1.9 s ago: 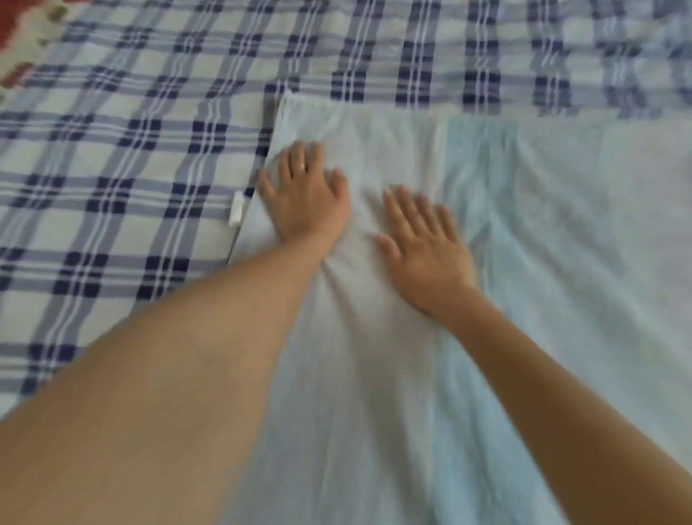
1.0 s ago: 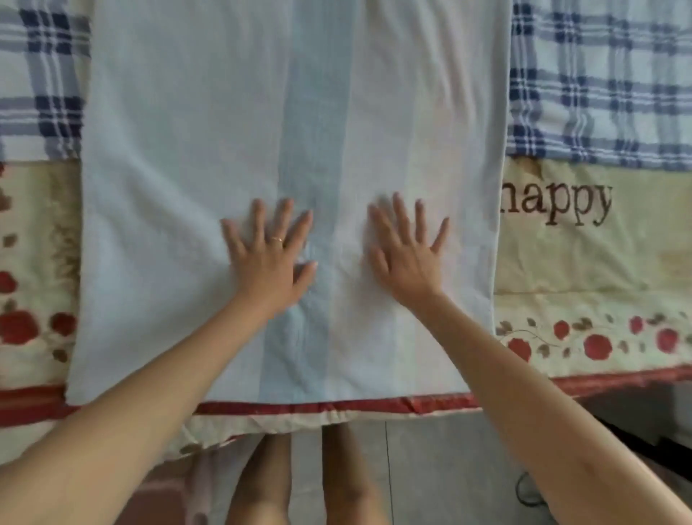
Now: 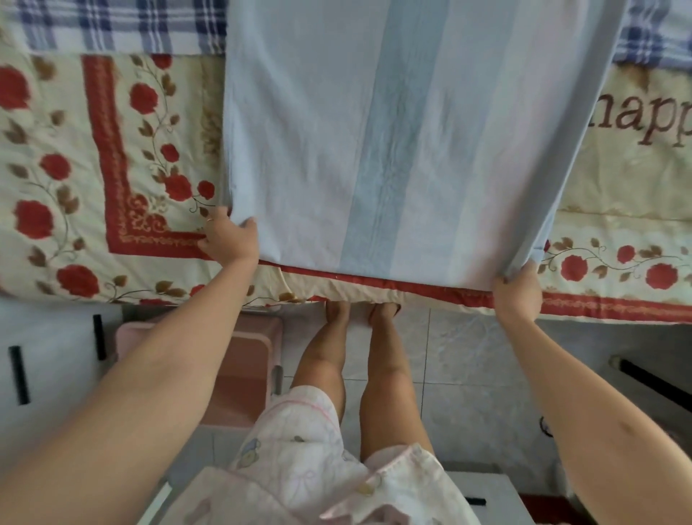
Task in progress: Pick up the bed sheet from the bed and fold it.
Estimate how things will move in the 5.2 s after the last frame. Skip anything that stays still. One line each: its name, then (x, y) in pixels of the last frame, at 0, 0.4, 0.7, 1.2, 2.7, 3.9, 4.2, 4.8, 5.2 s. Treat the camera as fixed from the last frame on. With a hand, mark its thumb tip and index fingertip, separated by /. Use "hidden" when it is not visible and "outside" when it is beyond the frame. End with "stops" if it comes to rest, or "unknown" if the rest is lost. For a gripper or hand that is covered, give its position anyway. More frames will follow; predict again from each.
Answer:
light blue striped bed sheet: (400, 119) (404, 107) (401, 109) (390, 143) outside hidden hidden hidden hidden
left hand: (248, 217)/(228, 214) (252, 223)/(233, 237) (210, 240)/(172, 230) (306, 261)/(316, 220) (191, 169)/(244, 161) unknown
right hand: (510, 280)/(518, 273) (523, 265)/(535, 273) (521, 292)/(563, 271) (450, 293)/(468, 257) (586, 242)/(560, 245) unknown

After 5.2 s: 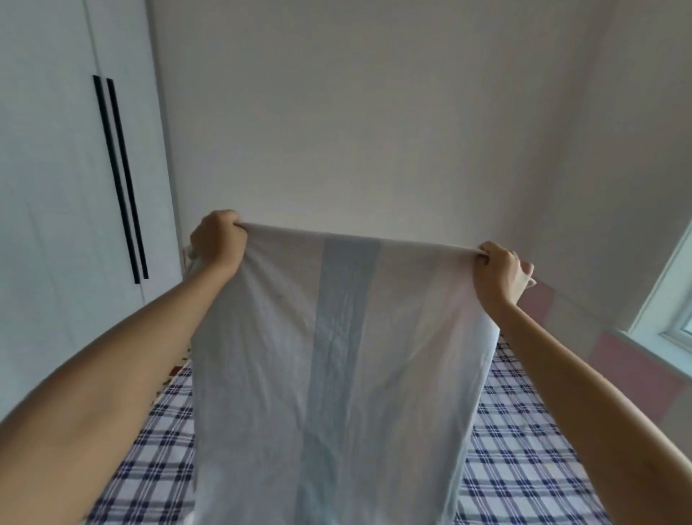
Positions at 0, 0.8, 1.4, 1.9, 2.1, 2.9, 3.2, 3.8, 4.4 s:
light blue striped bed sheet: (341, 373) outside outside outside outside outside outside outside outside
left hand: (228, 234)/(238, 233) outside outside outside outside (289, 491)/(279, 490) (277, 485)/(273, 481) (271, 483)/(265, 481) (352, 523)/(321, 498)
right hand: (494, 259)/(478, 256) outside outside outside outside (373, 489)/(380, 484) (367, 481)/(372, 479) (359, 473)/(365, 472) (422, 478)/(422, 475)

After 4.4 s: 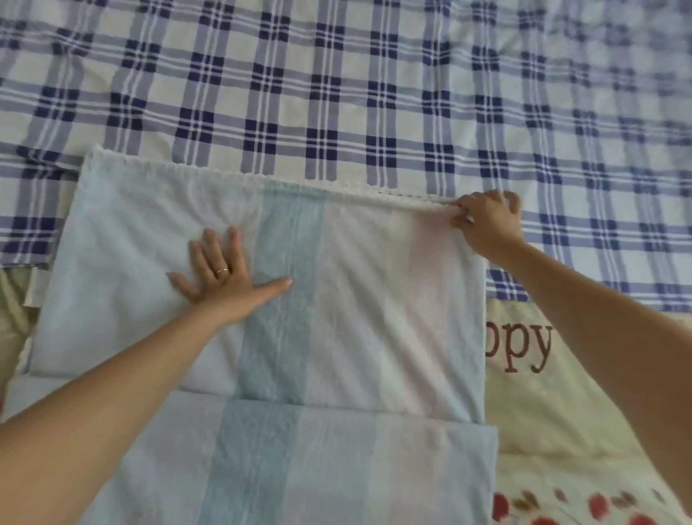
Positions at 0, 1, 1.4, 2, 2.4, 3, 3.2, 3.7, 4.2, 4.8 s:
light blue striped bed sheet: (270, 352) (276, 377) (259, 417) (247, 466) (226, 481) (231, 485) (207, 500) (204, 485) (264, 391) (260, 357)
left hand: (292, 276)/(228, 227) (251, 401)/(237, 350) outside outside/(251, 485) outside/(88, 460) outside outside outside (146, 270)/(165, 248) (75, 190)/(100, 190)
right hand: (456, 210)/(456, 202) (281, 431)/(296, 376) outside outside outside outside outside outside (357, 305)/(370, 268) (442, 191)/(462, 216)

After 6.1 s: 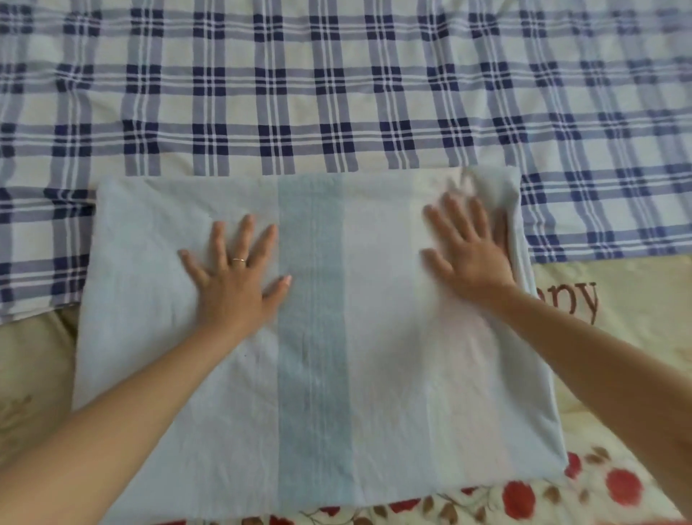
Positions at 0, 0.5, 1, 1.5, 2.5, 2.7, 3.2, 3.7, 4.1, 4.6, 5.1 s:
light blue striped bed sheet: (314, 341) (310, 328) (325, 314) (358, 334) (345, 358) (276, 383) (195, 345) (171, 357) (162, 358) (177, 361) (166, 355)
left hand: (285, 278)/(268, 231) (307, 321)/(285, 280) (440, 503)/(440, 446) (470, 495)/(456, 431) (452, 522)/(477, 518) (279, 477)/(304, 469) (128, 444)/(128, 435) (85, 487)/(74, 472) (92, 516)/(81, 518) outside (92, 493)/(113, 507)
right hand: (422, 249)/(426, 208) (476, 214)/(506, 189) (547, 455)/(573, 419) (543, 472)/(554, 464) (548, 453)/(547, 434) (379, 433)/(393, 373) outside/(96, 489) (208, 326)/(174, 286) (104, 306)/(101, 300) (121, 353)/(121, 340) (70, 300)/(113, 277)

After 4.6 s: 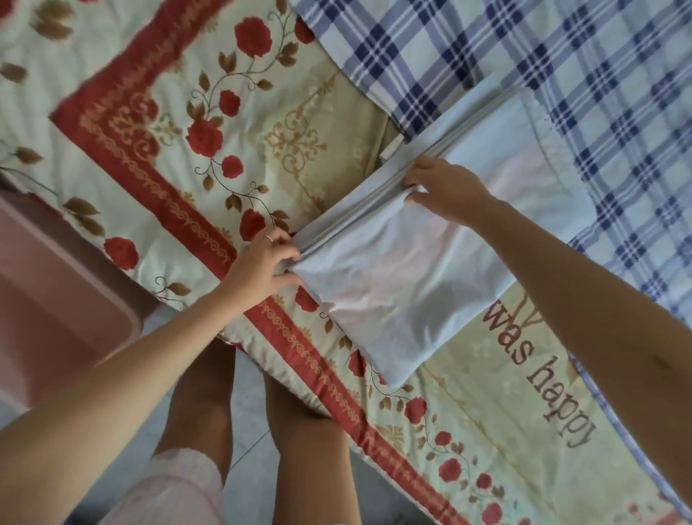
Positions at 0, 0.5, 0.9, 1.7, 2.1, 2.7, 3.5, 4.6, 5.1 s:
left hand: (299, 280)/(293, 261) (318, 243)/(301, 256) (311, 240)/(301, 254) (326, 241)/(314, 254) (319, 233)/(299, 243) (318, 222)/(300, 232) (322, 317)/(370, 286) (321, 283)/(361, 257) (473, 166)/(501, 119)
right hand: (407, 193)/(406, 182) (445, 146)/(448, 146) (512, 120)/(515, 110) (499, 120)/(491, 119) (458, 107)/(450, 83) (452, 249)/(466, 214) (336, 340)/(368, 287) (431, 352)/(455, 318) (504, 199)/(538, 167)

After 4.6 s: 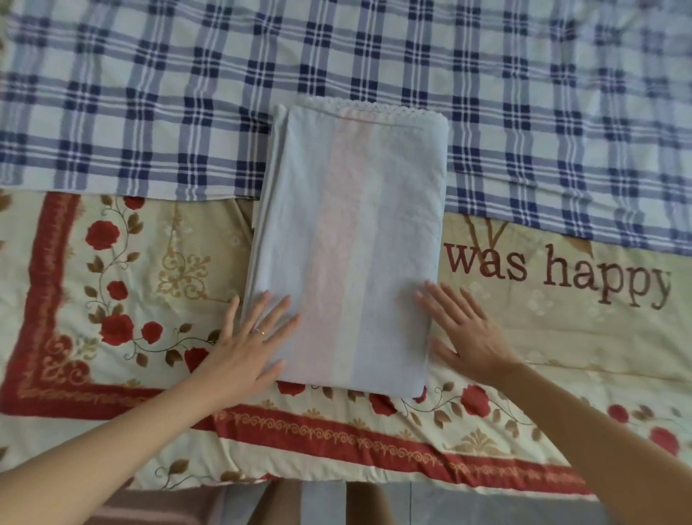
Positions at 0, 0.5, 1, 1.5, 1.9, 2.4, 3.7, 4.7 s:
light blue striped bed sheet: (351, 247) (345, 249) (346, 244) (348, 234) (351, 233) (363, 166) (349, 224) (347, 221)
left hand: (281, 360)/(295, 312) (326, 173)/(313, 128) (279, 159)/(275, 175) (277, 246)/(321, 225) (246, 263)/(296, 229) (326, 182)/(301, 172) (278, 172)/(257, 170) (286, 260)/(258, 232)
right hand: (427, 338)/(420, 292) (370, 173)/(371, 131) (413, 194)/(419, 160) (436, 275)/(396, 243) (419, 303)/(390, 262) (426, 199)/(424, 207) (420, 141)/(427, 158) (351, 197)/(370, 157)

